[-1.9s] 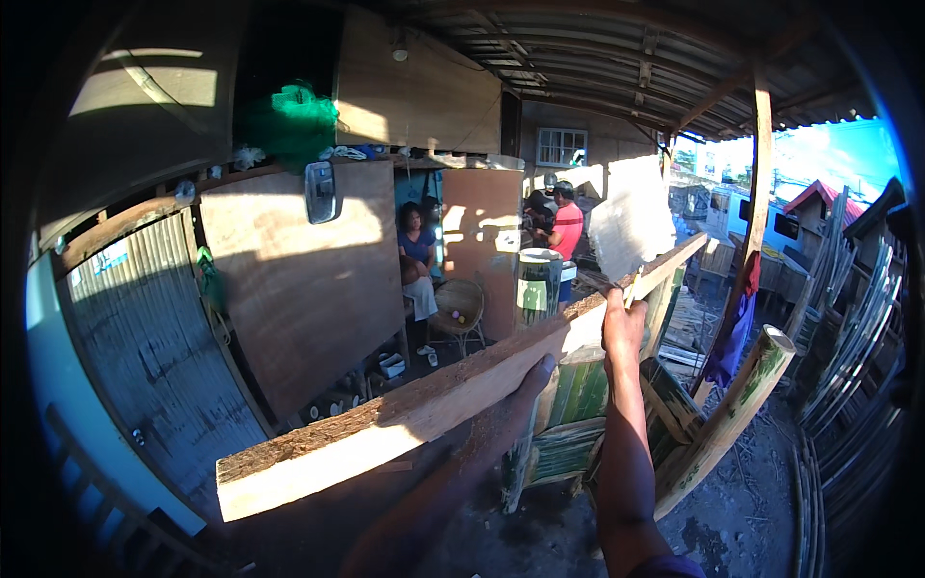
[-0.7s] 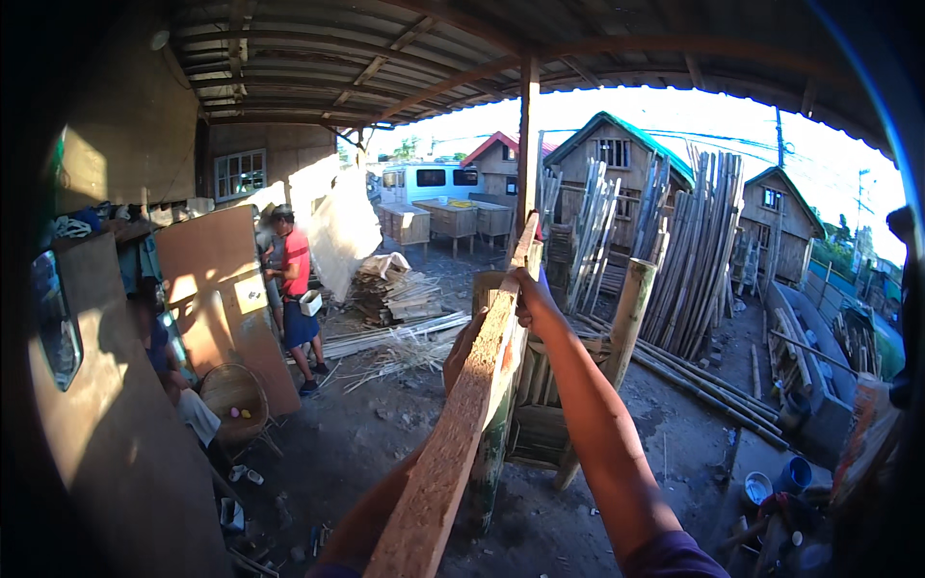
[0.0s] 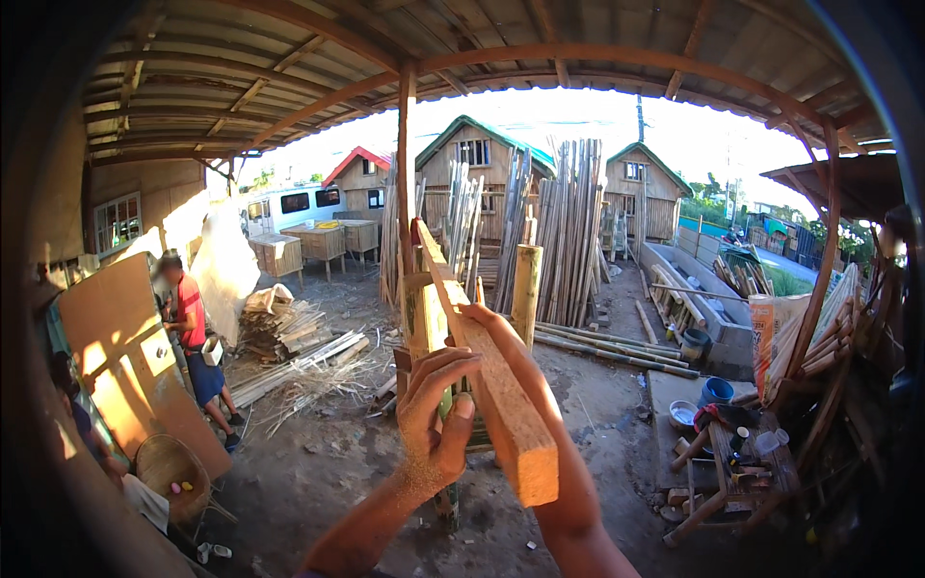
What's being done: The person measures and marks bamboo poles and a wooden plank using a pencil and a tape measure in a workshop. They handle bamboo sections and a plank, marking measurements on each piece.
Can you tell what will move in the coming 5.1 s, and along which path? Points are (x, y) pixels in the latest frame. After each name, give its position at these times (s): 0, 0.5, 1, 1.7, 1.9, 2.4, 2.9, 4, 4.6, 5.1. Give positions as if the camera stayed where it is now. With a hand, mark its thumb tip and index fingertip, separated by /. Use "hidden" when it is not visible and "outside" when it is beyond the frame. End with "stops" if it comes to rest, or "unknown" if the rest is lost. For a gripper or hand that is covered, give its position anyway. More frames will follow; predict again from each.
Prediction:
long wooden plank: (477, 347) (429, 334) (434, 333) (435, 339) (431, 338) (431, 341) (431, 339) (421, 323) (427, 308) (424, 302)
yellow pencil: (480, 292) (449, 302) (457, 297) (457, 301) (454, 301) (454, 301) (453, 300) (488, 273) hidden hidden
left hand: (453, 396)/(467, 361) (412, 448)/(469, 418) (436, 430)/(480, 420) (424, 430)/(475, 426) (408, 433)/(467, 428) (410, 433)/(468, 430) (411, 431)/(470, 428) (365, 371)/(431, 341) (413, 335)/(441, 330) (413, 333)/(441, 329)
right hand: (475, 301)/(461, 316) (436, 307)/(422, 324) (444, 304)/(431, 324) (435, 316)/(427, 328) (431, 316)/(424, 330) (431, 316)/(423, 329) (432, 315)/(423, 329) (474, 279)/(477, 296) (409, 267)/(416, 265) (410, 266)/(415, 262)

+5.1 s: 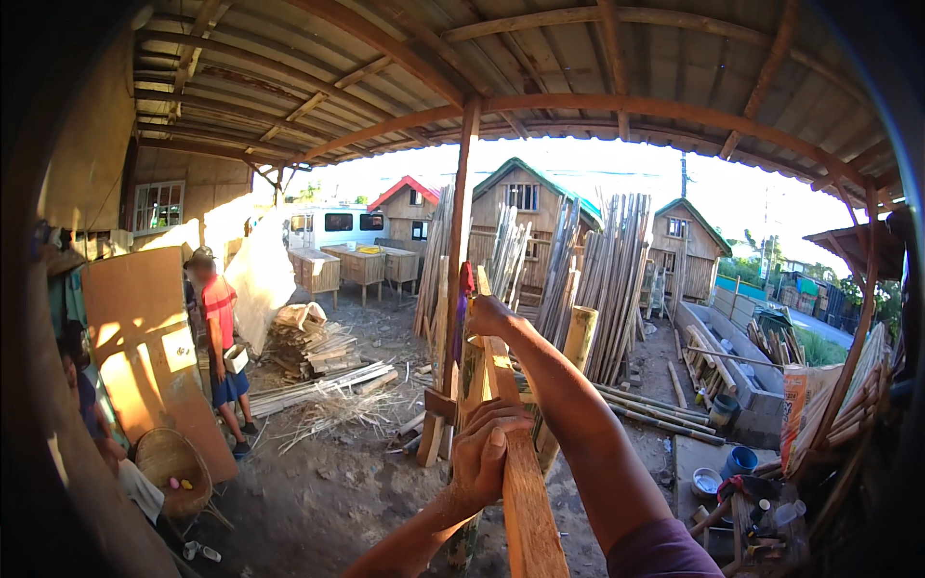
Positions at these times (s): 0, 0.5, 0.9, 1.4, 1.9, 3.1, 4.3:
long wooden plank: (503, 383) (504, 381) (501, 376) (500, 375) (502, 373) (616, 390) (616, 390)
yellow pencil: hidden hidden hidden hidden hidden (464, 480) (469, 310)
left hand: (501, 428)/(524, 420) (499, 431)/(526, 421) (499, 431)/(526, 422) (500, 431)/(525, 421) (501, 433)/(525, 419) (402, 455)/(413, 445) (440, 335)/(443, 329)
right hand: (472, 324)/(476, 320) (471, 327)/(473, 323) (470, 320)/(473, 316) (466, 315)/(469, 308) (465, 315)/(469, 310) (450, 470)/(450, 472) (461, 307)/(462, 311)

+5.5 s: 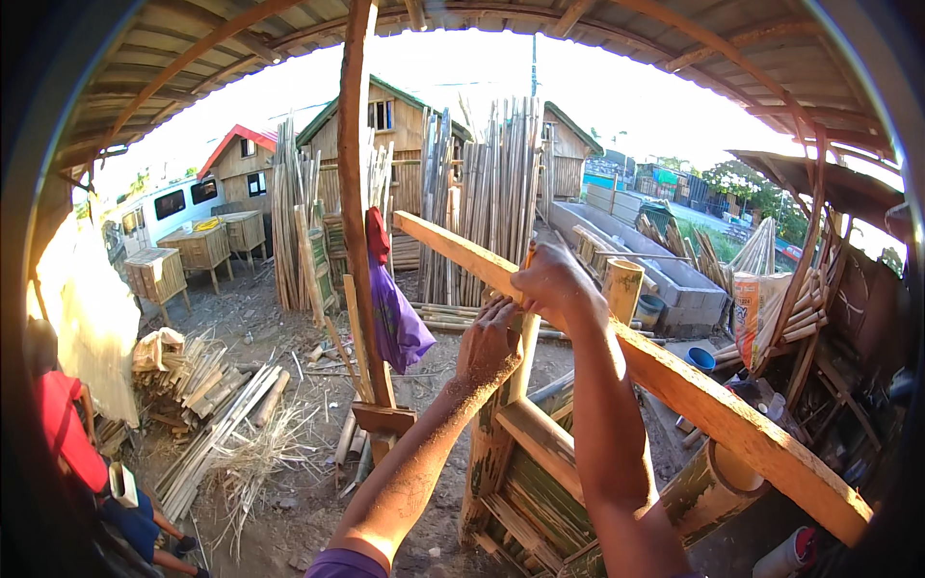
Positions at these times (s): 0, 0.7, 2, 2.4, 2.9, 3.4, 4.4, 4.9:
yellow pencil: (530, 254) (527, 252) (438, 422) (327, 481) (269, 505) (239, 510) (226, 531) (216, 536)
left hand: (510, 328)/(517, 305) (505, 326)/(512, 302) (421, 465)/(413, 453) (286, 473)/(301, 470) (229, 487)/(244, 496) (205, 501)/(219, 504) (200, 512)/(214, 515) (186, 518)/(200, 519)
right hand: (524, 272)/(531, 282) (520, 275)/(519, 285) (410, 427)/(409, 420) (293, 484)/(296, 474) (230, 509)/(232, 503) (204, 515)/(208, 512) (191, 532)/(198, 529) (179, 529)/(185, 526)

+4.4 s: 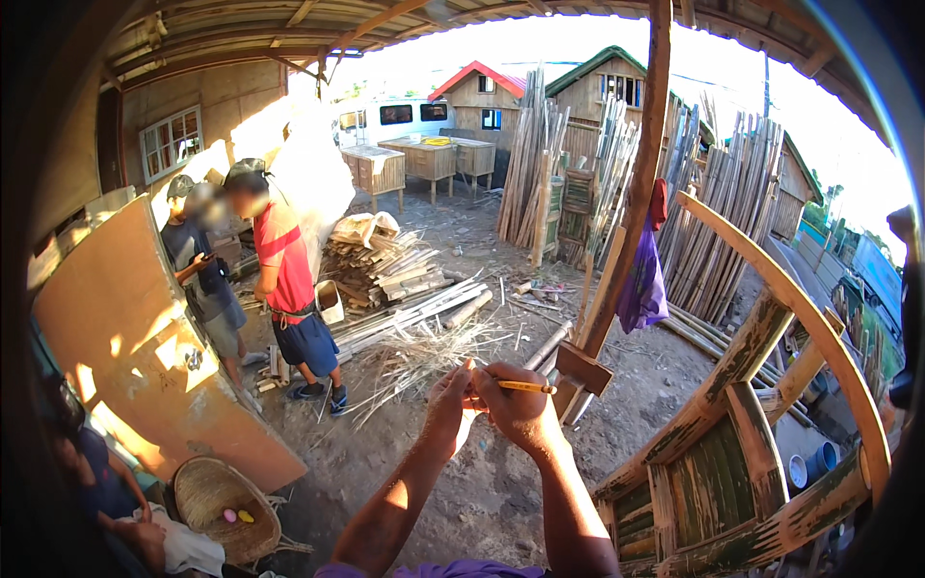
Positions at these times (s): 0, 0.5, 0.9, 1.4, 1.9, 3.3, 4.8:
long wooden plank: (799, 303) (799, 303) (799, 303) (799, 303) (799, 303) (855, 419) hidden
yellow pencil: (523, 386) (507, 387) (500, 384) (507, 402) (555, 400) (867, 479) hidden
left hand: (463, 364)/(478, 372) (452, 364)/(466, 370) (441, 365)/(453, 370) (466, 372)/(473, 366) (504, 377)/(509, 372) (821, 402)/(850, 356) unknown
right hand: (479, 376)/(477, 376) (464, 368)/(463, 369) (456, 367)/(458, 367) (476, 376)/(477, 369) (520, 373)/(517, 370) (880, 433)/(884, 425) unknown

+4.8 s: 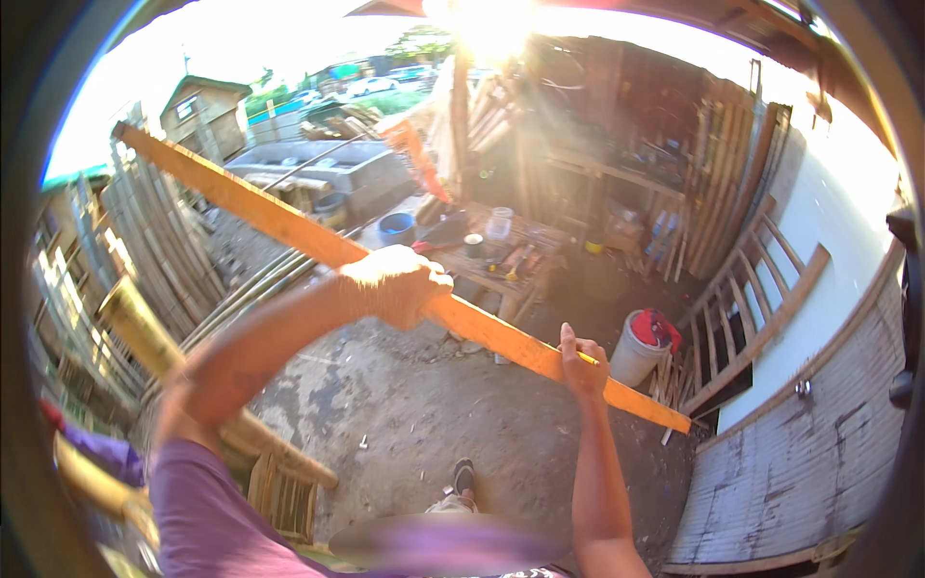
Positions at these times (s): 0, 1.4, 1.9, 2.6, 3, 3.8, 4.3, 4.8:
long wooden plank: (426, 301) (523, 262) (517, 262) (479, 205) stops
yellow pencil: (581, 355) (601, 291) (582, 282) (503, 290) (448, 344) outside outside outside
left hand: (420, 310)/(431, 296) (569, 326)/(568, 329) (568, 327)/(568, 326) (474, 337)/(466, 335) (440, 416)/(425, 412) unknown
right hand: (566, 328)/(563, 351) (595, 283)/(594, 286) (574, 274)/(571, 278) (480, 311)/(475, 315) (448, 397)/(443, 398) outside unknown

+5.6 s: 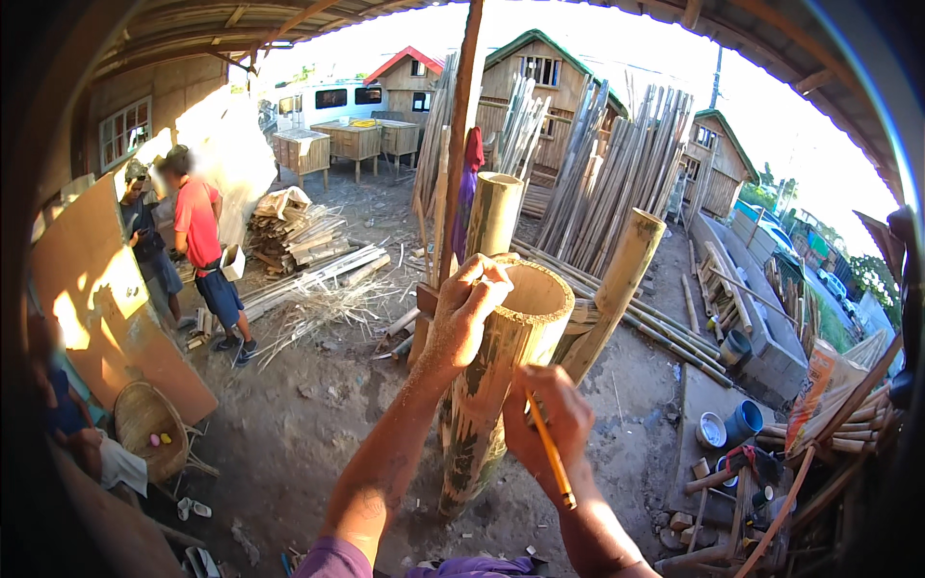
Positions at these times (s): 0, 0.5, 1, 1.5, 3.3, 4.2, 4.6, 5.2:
yellow pencil: (549, 449) (523, 478) (652, 363) (534, 232) (504, 261) (599, 344) (626, 377) (728, 357)
left hand: (501, 285)/(505, 289) (501, 281)/(502, 291) (495, 290)/(497, 294) (457, 259)/(495, 253) (506, 326)/(500, 333) (433, 322)/(440, 313) (586, 386)/(590, 372) (698, 341)/(697, 333)
right hand: (516, 383)/(521, 377) (498, 422)/(501, 419) (615, 304)/(619, 300) (506, 214)/(508, 212) (487, 240)/(488, 236) (558, 312)/(555, 309) (589, 353)/(583, 344) (706, 344)/(702, 341)

